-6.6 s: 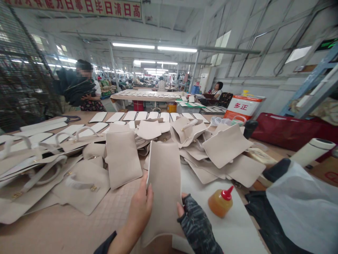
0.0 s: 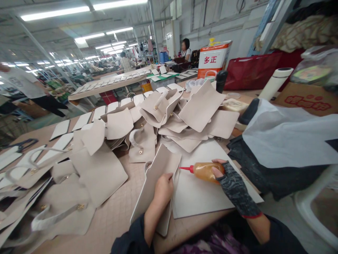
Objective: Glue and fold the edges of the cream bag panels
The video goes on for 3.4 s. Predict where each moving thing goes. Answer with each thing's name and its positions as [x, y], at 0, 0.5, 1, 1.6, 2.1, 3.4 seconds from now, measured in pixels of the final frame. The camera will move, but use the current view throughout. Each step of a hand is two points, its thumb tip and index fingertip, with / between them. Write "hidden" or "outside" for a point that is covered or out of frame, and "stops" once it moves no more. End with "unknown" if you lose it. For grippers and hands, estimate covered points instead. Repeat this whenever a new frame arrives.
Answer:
amber glue bottle with red nozzle: [208, 171] [206, 165] [205, 164] [206, 172] [205, 185] [230, 171]
left hand: [171, 179]/[173, 174] [171, 178]/[173, 174] [171, 178]/[172, 173] [171, 178]/[173, 173] [172, 179]/[173, 173] [175, 183]/[178, 182]
right hand: [215, 167]/[215, 162] [213, 163]/[212, 156] [212, 163]/[212, 156] [212, 169]/[212, 162] [212, 180]/[210, 173] [232, 173]/[218, 167]

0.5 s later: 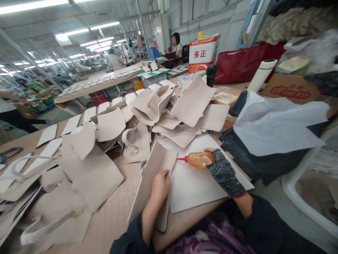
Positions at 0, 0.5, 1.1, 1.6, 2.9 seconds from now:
amber glue bottle with red nozzle: [200, 159] [199, 159] [200, 166] [199, 179] [222, 163]
left hand: [167, 176]/[169, 171] [167, 176]/[168, 170] [167, 176]/[169, 170] [168, 176]/[169, 170] [171, 180]/[175, 178]
right hand: [206, 157]/[205, 150] [205, 157]/[205, 150] [205, 163]/[205, 156] [205, 173]/[204, 167] [224, 165]/[211, 161]

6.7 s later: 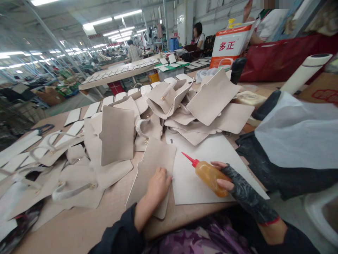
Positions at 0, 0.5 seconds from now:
right hand: [221, 177]/[217, 163] [224, 166]/[221, 164]

